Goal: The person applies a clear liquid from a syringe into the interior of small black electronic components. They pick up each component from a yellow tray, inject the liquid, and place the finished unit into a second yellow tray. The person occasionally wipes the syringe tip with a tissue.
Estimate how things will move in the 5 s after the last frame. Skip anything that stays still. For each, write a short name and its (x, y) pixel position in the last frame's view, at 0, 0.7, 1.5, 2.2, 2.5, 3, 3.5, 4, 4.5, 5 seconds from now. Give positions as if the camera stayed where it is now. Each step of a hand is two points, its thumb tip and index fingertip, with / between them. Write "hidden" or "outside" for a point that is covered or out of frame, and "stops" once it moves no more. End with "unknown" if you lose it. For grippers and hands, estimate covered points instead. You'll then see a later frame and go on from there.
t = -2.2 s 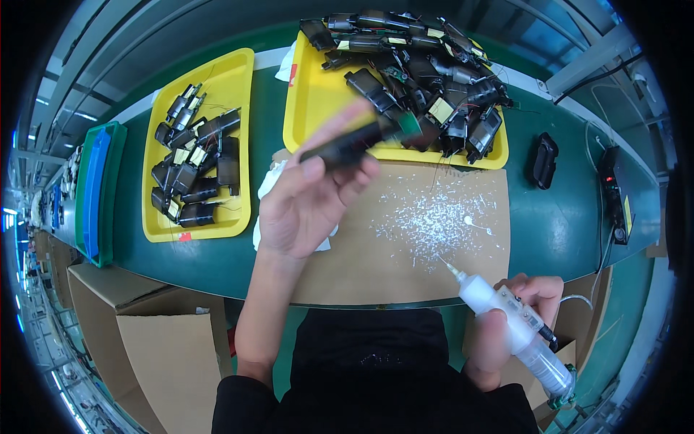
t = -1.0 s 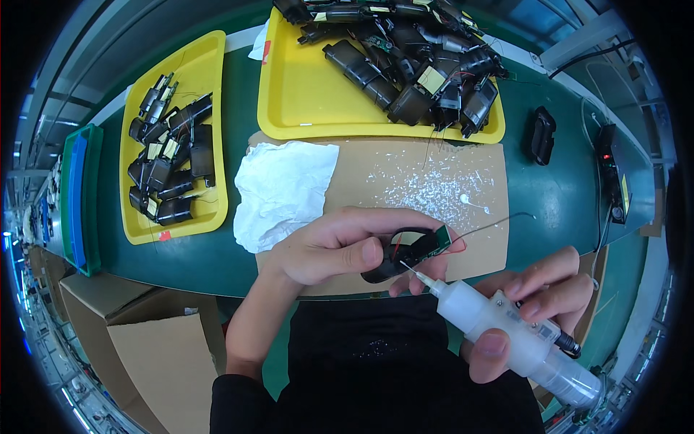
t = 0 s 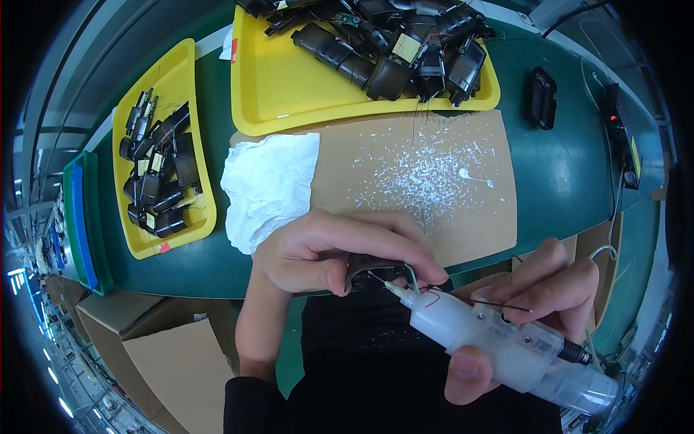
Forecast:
large translucent glue syringe: (507, 349) (501, 353) (504, 344) (504, 342) (506, 342) (506, 343) (525, 335) (512, 253) (515, 288) (524, 311)
white tissue: (268, 187) (268, 187) (268, 187) (268, 187) (268, 187) (268, 187) (268, 187) (268, 187) (371, 222) (323, 194)
black electronic component with circuit board: (377, 273) (382, 276) (406, 261) (412, 260) (413, 260) (412, 262) (384, 177) (144, 144) stops
left hand: (351, 291)/(416, 278) (339, 312)/(433, 267) (349, 282)/(432, 258) (371, 286)/(434, 252) (367, 290)/(434, 253) (355, 294)/(435, 255) (339, 212)/(373, 160) (242, 223)/(238, 198) (350, 262)/(339, 226) (317, 234)/(307, 216)
right hand: (427, 365)/(521, 299) (430, 364)/(520, 310) (449, 348)/(529, 294) (459, 340)/(530, 292) (464, 338)/(533, 291) (465, 338)/(534, 290) (501, 339)/(554, 269) (468, 223)/(490, 207) (488, 295)/(496, 234) (494, 311)/(517, 251)

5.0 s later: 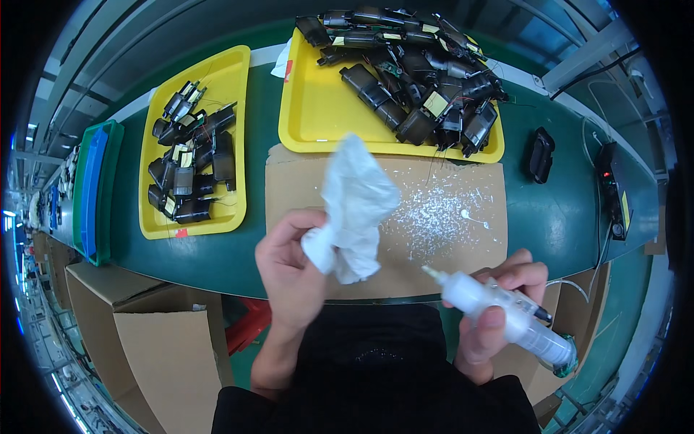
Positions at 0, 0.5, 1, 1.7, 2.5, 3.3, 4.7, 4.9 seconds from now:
large translucent glue syringe: (507, 319) (485, 345) (496, 350) (481, 373) hidden hidden (480, 264) (481, 272)
white tissue: (352, 212) (413, 265) (396, 265) (401, 329) (397, 324) (425, 276) (248, 205) (248, 205)
left hand: (345, 243)/(339, 226) (382, 284)/(388, 259) (360, 290)/(374, 268) (360, 323)/(385, 308) (361, 317)/(367, 300) (402, 268)/(413, 255) (358, 137)/(361, 96) (378, 136)/(389, 99)
right hand: (484, 314)/(504, 275) (428, 352)/(477, 316) (441, 363)/(484, 334) (417, 361)/(451, 339) (433, 312)/(452, 277) (461, 309)/(482, 281) (493, 269)/(503, 260) (495, 277)/(505, 266)

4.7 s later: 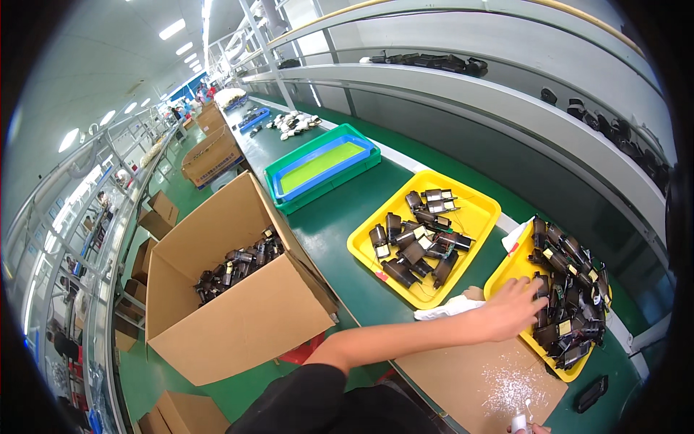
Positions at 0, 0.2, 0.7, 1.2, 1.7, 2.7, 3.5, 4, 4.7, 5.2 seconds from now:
large translucent glue syringe: (520, 424) (517, 430) (516, 428) (513, 417) (540, 430) (533, 420) (569, 355) (567, 355) (563, 356) (561, 358)
black electronic component with circuit board: (556, 261) (556, 261) (554, 263) (543, 266) (530, 281) (528, 287) (520, 314) (523, 320) (518, 321) (516, 324)
left hand: (520, 318)/(539, 297) (525, 324)/(546, 307) (536, 286)/(550, 274) (527, 286)/(537, 255) (528, 308)/(534, 261) (524, 293)/(531, 278) (516, 297)/(544, 315) (515, 307)/(540, 323) (509, 324)/(540, 322) (507, 326)/(535, 329)
right hand: (525, 429)/(531, 430) outside (522, 430)/(529, 432) (515, 411)/(524, 410) (531, 402)/(543, 401) (520, 393)/(533, 394) (575, 332)/(582, 339) (564, 333)/(579, 341) (556, 335)/(575, 343) (555, 336)/(573, 345)

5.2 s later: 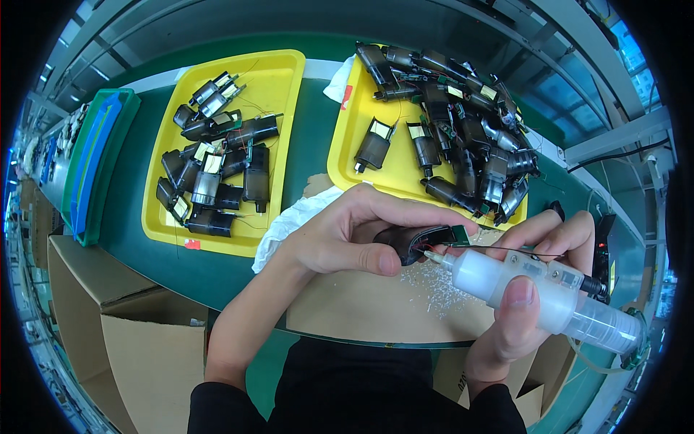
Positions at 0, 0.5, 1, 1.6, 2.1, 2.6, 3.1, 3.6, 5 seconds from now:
large translucent glue syringe: (542, 297) (543, 298) (541, 297) (543, 299) (545, 298) (562, 314) (505, 274) (649, 316) hidden
black electronic component with circuit board: (415, 241) (416, 242) (416, 243) (416, 246) (417, 245) (351, 150) (235, 111) stops
black electronic component with circuit board: (374, 145) (374, 145) (374, 145) (374, 145) (374, 145) (377, 144) (379, 143) (528, 101) (617, 162)
left hand: (400, 283)/(452, 219) (398, 279)/(456, 223) (404, 283)/(453, 222) (403, 282)/(452, 228) (401, 279)/(455, 226) (367, 169)/(375, 114) (375, 148)/(364, 124) (538, 114)/(533, 77) (603, 256)/(567, 153)
right hand: (526, 281)/(543, 242) (530, 285)/(546, 246) (530, 284)/(544, 245) (527, 283)/(546, 246) (534, 284)/(548, 246) (548, 289)/(561, 256) (460, 269)/(483, 260) (655, 282)/(657, 248) unknown

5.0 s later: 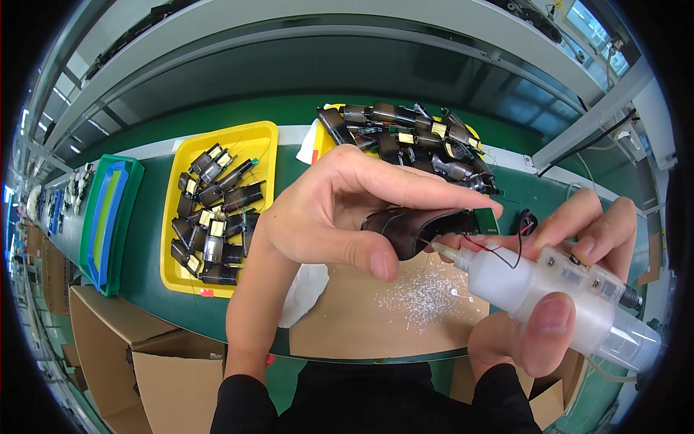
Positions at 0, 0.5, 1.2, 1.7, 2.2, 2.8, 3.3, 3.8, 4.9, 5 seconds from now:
large translucent glue syringe: (560, 308) (552, 307) (550, 309) (555, 316) (554, 314) (576, 314) (587, 295) (594, 291) (564, 319) (560, 318)
black electronic component with circuit board: (421, 229) (415, 228) (409, 232) (413, 237) (411, 235) (218, 174) (168, 217) stops
black electronic component with circuit board: (335, 126) (335, 126) (335, 126) (335, 126) (335, 126) (335, 126) (337, 125) (373, 138) (438, 222) (439, 221)
left hand: (381, 294)/(459, 196) (401, 303)/(461, 203) (375, 294)/(455, 201) (374, 310)/(456, 205) (385, 304)/(455, 206) (264, 182)/(273, 139) (333, 140)/(350, 112) (373, 125)/(413, 94) (425, 281)/(475, 170) (421, 288)/(477, 174)
right hand: (565, 290)/(582, 238) (559, 298)/(576, 243) (560, 297)/(576, 239) (553, 300)/(581, 246) (544, 296)/(578, 249) (595, 301)/(599, 247) (594, 269)/(594, 220) (604, 270)/(601, 226) (554, 324)/(594, 251) (549, 331)/(591, 253)

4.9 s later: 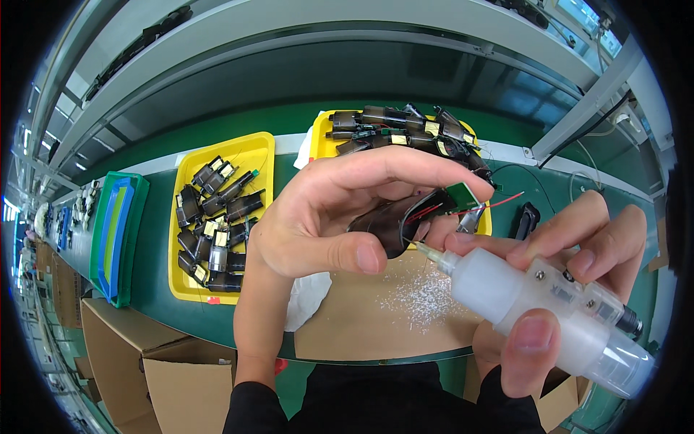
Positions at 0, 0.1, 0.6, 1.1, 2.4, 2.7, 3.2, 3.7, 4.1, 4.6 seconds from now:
large translucent glue syringe: (545, 317) (542, 315) (540, 323) (539, 322) (538, 327) (539, 328) (542, 330) (584, 310) (597, 303) (592, 290)
black electronic component with circuit board: (403, 220) (405, 220) (403, 231) (401, 233) (389, 234) (387, 235) (376, 228) (205, 188) (229, 178) (229, 178)
black electronic component with circuit board: (356, 146) (356, 146) (356, 146) (356, 146) (356, 146) (356, 146) (356, 146) (356, 146) (354, 150) (360, 131)
left hand: (375, 276)/(453, 167) (380, 283)/(454, 171) (380, 299)/(450, 202) (378, 299)/(450, 205) (356, 298)/(444, 205) (350, 299)/(445, 206) (346, 282)/(438, 189) (238, 172)/(238, 147) (356, 161)/(351, 142) (337, 109)/(385, 93)
right hand: (524, 323)/(583, 243) (522, 330)/(581, 244) (518, 339)/(579, 251) (518, 332)/(576, 247) (511, 337)/(576, 255) (515, 339)/(575, 254) (532, 346)/(575, 257) (591, 291)/(604, 231) (598, 280)/(607, 217) (584, 254)/(601, 214)

